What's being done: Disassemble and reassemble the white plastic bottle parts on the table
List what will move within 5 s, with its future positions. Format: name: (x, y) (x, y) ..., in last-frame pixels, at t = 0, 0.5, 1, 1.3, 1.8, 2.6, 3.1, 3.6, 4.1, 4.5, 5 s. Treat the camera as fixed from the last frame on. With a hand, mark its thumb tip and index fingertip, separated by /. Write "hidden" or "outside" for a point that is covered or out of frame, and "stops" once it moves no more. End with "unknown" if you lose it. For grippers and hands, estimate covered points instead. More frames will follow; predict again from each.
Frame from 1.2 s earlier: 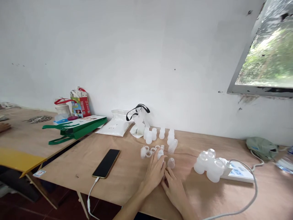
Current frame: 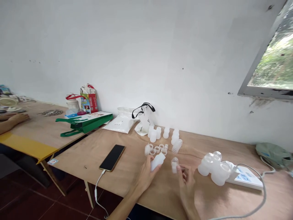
white plastic bottle: (157, 161) (158, 165) (157, 163) (159, 166) (158, 165) (157, 164) (158, 165) (158, 165) (162, 166) (163, 168) (162, 165)
screw collar with clear nipple: (174, 167) (172, 169) (171, 167) (173, 173) (172, 171) (171, 169) (172, 170) (174, 168) (175, 167) (174, 164) (171, 159)
left hand: (159, 165)/(156, 161) (159, 165)/(155, 159) (156, 160)/(153, 160) (159, 164)/(156, 162) (158, 162)/(155, 160) (156, 160)/(154, 159) (158, 161)/(155, 160) (157, 161)/(154, 160) (163, 170)/(159, 163) (166, 175)/(163, 165) (163, 169)/(162, 164)
right hand: (178, 167)/(178, 168) (171, 168)/(170, 167) (171, 169)/(169, 168) (175, 166)/(173, 179) (172, 168)/(171, 177) (171, 170)/(167, 168) (172, 169)/(169, 171) unknown

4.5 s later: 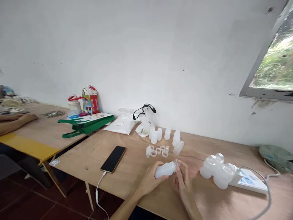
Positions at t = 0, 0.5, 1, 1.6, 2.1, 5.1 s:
white plastic bottle: (165, 170) (164, 166) (163, 166) (164, 167) (164, 172) (233, 190)
screw collar with clear nipple: (176, 166) (172, 160) (171, 160) (176, 162) (177, 171) hidden
clear dome cap: (176, 164) (176, 165) (175, 166) (191, 162) (181, 171) (240, 179)
left hand: (168, 177)/(165, 167) (165, 171)/(163, 166) (164, 169)/(162, 166) (166, 173)/(161, 165) (168, 179)/(163, 169) (169, 191)/(170, 180)
right hand: (178, 167)/(176, 162) (175, 169)/(176, 157) (177, 174)/(175, 165) (191, 163)/(193, 159) (179, 172)/(179, 168) (238, 169)/(233, 178)

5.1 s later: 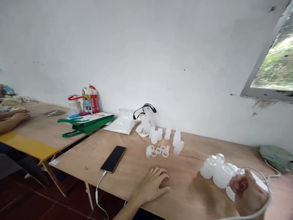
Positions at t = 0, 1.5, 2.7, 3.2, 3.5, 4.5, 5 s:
clear silicone nipple: hidden hidden hidden hidden hidden (148, 149) (154, 165)
left hand: (170, 192)/(170, 181) (165, 181)/(170, 175) (165, 181)/(169, 175) (165, 181)/(170, 176) (154, 165)/(155, 165) (150, 151)/(150, 146) (155, 168)/(155, 164)
right hand: (239, 169)/(234, 179) (170, 180)/(164, 170) (170, 180)/(164, 170) (170, 180)/(164, 170) (169, 179)/(164, 172) (176, 154)/(175, 146) (162, 144)/(159, 136)

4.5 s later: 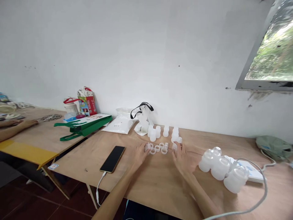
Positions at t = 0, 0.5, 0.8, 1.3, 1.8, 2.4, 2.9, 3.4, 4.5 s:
white plastic bottle: (153, 136) (153, 136) (153, 136) (156, 128) (162, 169) (159, 164) stops
white plastic bottle: (158, 131) (158, 131) (157, 129) (160, 140) (165, 158) (165, 154) stops
translucent screw ring: (164, 150) (164, 150) (164, 150) (164, 150) hidden hidden hidden hidden (159, 187)
translucent screw ring: (166, 145) (166, 145) (166, 145) (166, 145) (166, 145) (166, 145) (166, 145) hidden (159, 176)
clear silicone nipple: (147, 147) (153, 163) (153, 166) (154, 165) (150, 162) stops
left hand: (149, 149)/(148, 144) (154, 166)/(154, 161) (154, 172)/(155, 166) (154, 169)/(156, 165) (151, 165)/(152, 163) (151, 163)/(153, 160) (152, 163)/(154, 161) (151, 166)/(153, 162) (152, 163)/(154, 164)
right hand: (174, 151)/(173, 143) (160, 142)/(157, 134) (154, 137)/(155, 132) (156, 135)/(156, 133) (170, 170)/(172, 170) (173, 146)/(171, 148) (173, 155)/(167, 151) unknown

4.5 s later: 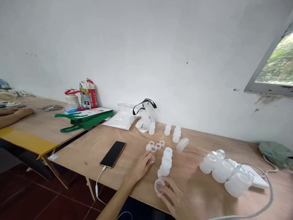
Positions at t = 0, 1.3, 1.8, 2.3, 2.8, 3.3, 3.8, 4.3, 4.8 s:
translucent screw ring: (159, 186) (158, 170) (159, 172) (158, 169) (157, 166) stops
translucent screw ring: (161, 175) (160, 162) (160, 162) (160, 162) (157, 158) stops
clear silicone nipple: (152, 159) (150, 165) hidden hidden hidden (151, 165) stops
clear dome cap: hidden hidden hidden hidden hidden hidden (188, 159) (182, 167) (181, 166)
left hand: (153, 161)/(154, 162) (152, 168)/(153, 168) (158, 168)/(161, 160) (160, 176)/(164, 167) (158, 174)/(162, 163) (152, 173)/(154, 152) (153, 170)/(152, 160) (153, 170)/(153, 158) (154, 169)/(151, 166)
right hand: (162, 192)/(160, 191) (158, 175)/(156, 174) (171, 172)/(167, 169) (180, 142)/(189, 135) (183, 143)/(189, 138) (178, 160)/(178, 151) (185, 161)/(188, 156) (186, 168)/(185, 161) (167, 183)/(164, 188)

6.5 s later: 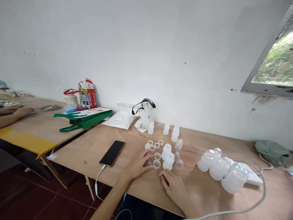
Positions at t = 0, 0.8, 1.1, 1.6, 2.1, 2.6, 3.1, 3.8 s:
translucent screw ring: (157, 164) (158, 166) (160, 164) (161, 163) (160, 160) (158, 159) (160, 165) (163, 170)
clear silicone nipple: hidden hidden hidden (159, 172) (161, 172) (166, 170) (168, 166) (165, 167)
left hand: (154, 168)/(155, 157) (157, 170)/(157, 171) (161, 168)/(159, 169) (161, 165)/(158, 168) (159, 161)/(158, 166) (159, 161)/(158, 165) (164, 171)/(164, 161) (164, 178)/(166, 164)
right hand: (164, 177)/(161, 180) (163, 176)/(160, 179) (163, 176)/(161, 176) (163, 178)/(160, 174) (162, 176)/(161, 172) (168, 174)/(166, 169) (170, 172)/(168, 163) (169, 174)/(163, 171)

